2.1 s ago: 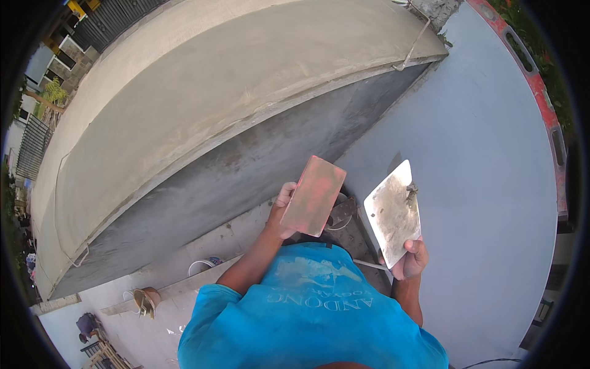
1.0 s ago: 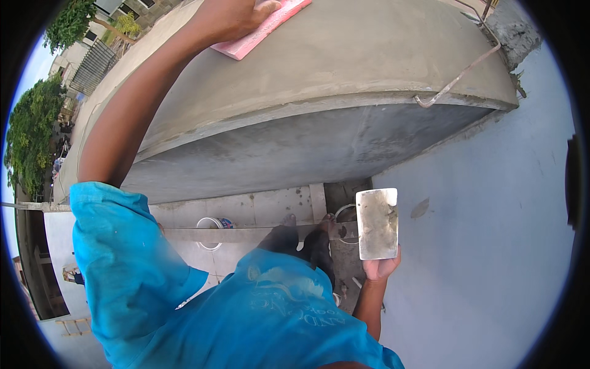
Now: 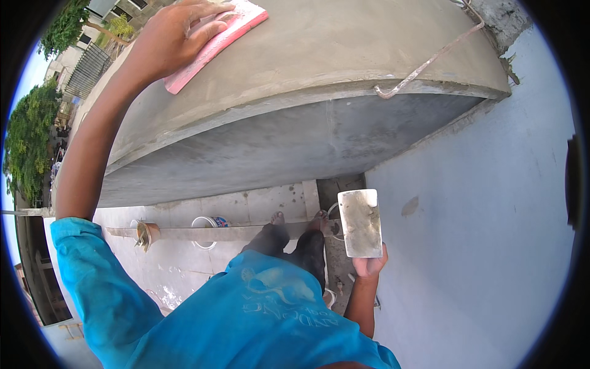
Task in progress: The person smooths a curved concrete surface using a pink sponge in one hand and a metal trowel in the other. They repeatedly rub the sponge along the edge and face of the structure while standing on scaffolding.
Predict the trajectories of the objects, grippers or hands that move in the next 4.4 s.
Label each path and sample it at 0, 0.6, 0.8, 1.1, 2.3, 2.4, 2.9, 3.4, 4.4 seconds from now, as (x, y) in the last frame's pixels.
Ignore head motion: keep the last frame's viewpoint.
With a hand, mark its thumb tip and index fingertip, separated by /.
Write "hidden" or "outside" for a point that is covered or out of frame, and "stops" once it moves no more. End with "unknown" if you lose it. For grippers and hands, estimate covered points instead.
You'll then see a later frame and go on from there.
pink sponge float: (218, 42) (318, 24) (165, 98) (272, 25) (154, 116) (139, 103) (178, 55) (235, 18) (232, 23)
rectangular metal trowel: (360, 223) (358, 222) (357, 221) (364, 215) (350, 219) (352, 217) (352, 221) (348, 223) (344, 221)
left hand: (234, 16)/(243, 0) (314, 13)/(326, 7) (156, 96)/(169, 80) (279, 5)/outside (147, 103)/(156, 84) (136, 84)/(143, 69) (184, 33)/(188, 24) (251, 1)/outside outside
right hand: (382, 242)/(370, 224) (381, 240)/(367, 221) (381, 237)/(367, 217) (384, 232)/(369, 212) (373, 233)/(357, 215) (373, 232)/(358, 213) (372, 234)/(359, 218) (367, 239)/(356, 223) (363, 239)/(352, 225)

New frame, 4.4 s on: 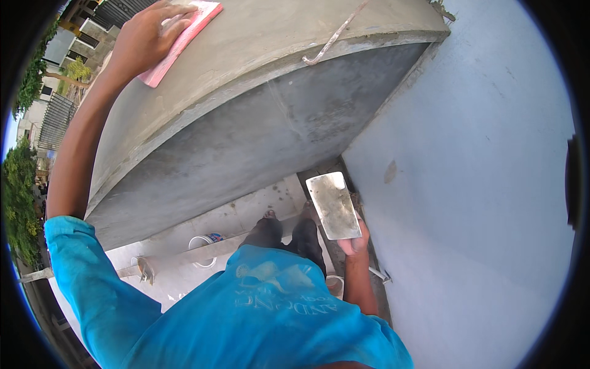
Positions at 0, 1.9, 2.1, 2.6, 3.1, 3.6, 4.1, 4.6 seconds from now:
pink sponge float: (180, 41) (147, 135) (129, 205) (304, 196) (282, 218) (140, 139) (221, 61) (172, 106)
left hand: (202, 11)/outside (145, 126)/(156, 104) (132, 215)/(137, 197) (291, 204)/(310, 196) (282, 211)/(296, 199) (131, 130)/(160, 91) (211, 55)/(245, 43) (180, 81)/(217, 65)
right hand: (357, 218)/(342, 208) (358, 212)/(339, 192) (354, 210)/(331, 189) (347, 203)/(338, 172) (344, 201)/(338, 174) (343, 204)/(334, 176) stops

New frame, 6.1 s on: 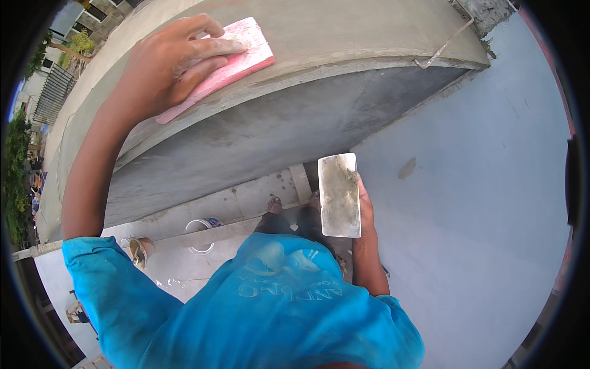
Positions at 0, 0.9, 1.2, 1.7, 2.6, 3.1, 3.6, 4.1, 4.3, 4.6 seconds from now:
pink sponge float: (217, 67) (165, 80) (206, 8) (156, 35) (143, 82) (306, 25) outside outside (293, 15) (102, 83)
rectangular metal trowel: (339, 196) (339, 197) (340, 198) (342, 197) (338, 199) (339, 204) stops
left hand: (204, 61)/(230, 49) (161, 75)/(186, 56) outside (160, 18)/(166, 8) (147, 66)/(158, 49) (310, 10)/(322, 2) outside outside outside (111, 62)/(121, 47)
right hand: (350, 191)/(343, 167) (351, 190)/(340, 169) (350, 191)/(345, 168) (354, 191)/(345, 167) (350, 193)/(340, 169) (349, 201)/(344, 177) (350, 202)/(347, 176) stops

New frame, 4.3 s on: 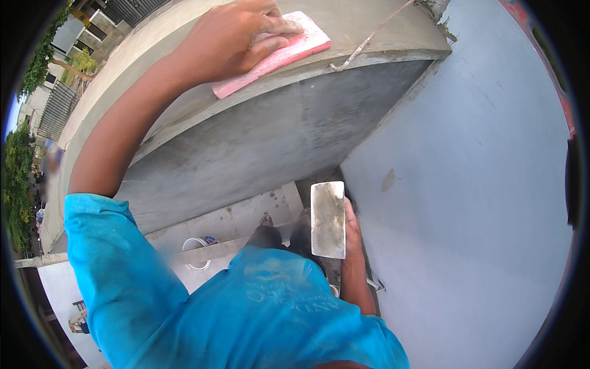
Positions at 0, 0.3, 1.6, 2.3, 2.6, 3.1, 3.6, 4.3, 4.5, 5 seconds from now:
pink sponge float: (273, 54) (110, 113) (239, 252) (271, 189) (305, 196) (336, 196) (365, 203) (325, 177) (321, 179) (330, 188)
rectangular metal trowel: (328, 220) (328, 222) (327, 216) (315, 174) (332, 166) (339, 156) (344, 172) (283, 186) (280, 185) (262, 193)
left hand: (274, 39)/(290, 27) (117, 94)/(124, 81) (215, 252)/(215, 226) (276, 195)/(291, 175) (302, 188)/(317, 168) (326, 181)/(338, 174) (342, 180)/(347, 174) (271, 185)/(283, 164) (268, 183)/(280, 164) (247, 191)/(259, 174)
right hand: (339, 216)/(334, 192) (340, 217)/(335, 194) (347, 218)/(320, 200) (332, 174)/(311, 162) (325, 197)/(317, 184) (329, 190)/(315, 184) (343, 183)/(336, 172) (336, 180)/(323, 165) (332, 181)/(316, 167) (331, 182)/(312, 172)

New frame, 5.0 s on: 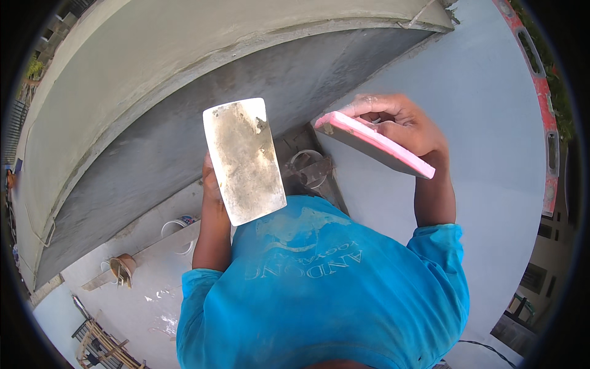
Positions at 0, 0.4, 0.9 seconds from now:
pink sponge float: (373, 144) outside outside
rectangular metal trowel: (244, 161) (221, 180) (225, 188)
left hand: (219, 159)/(237, 131) (199, 184)/(210, 163) (205, 186)/(216, 169)
right hand: (374, 134)/(341, 118) outside outside

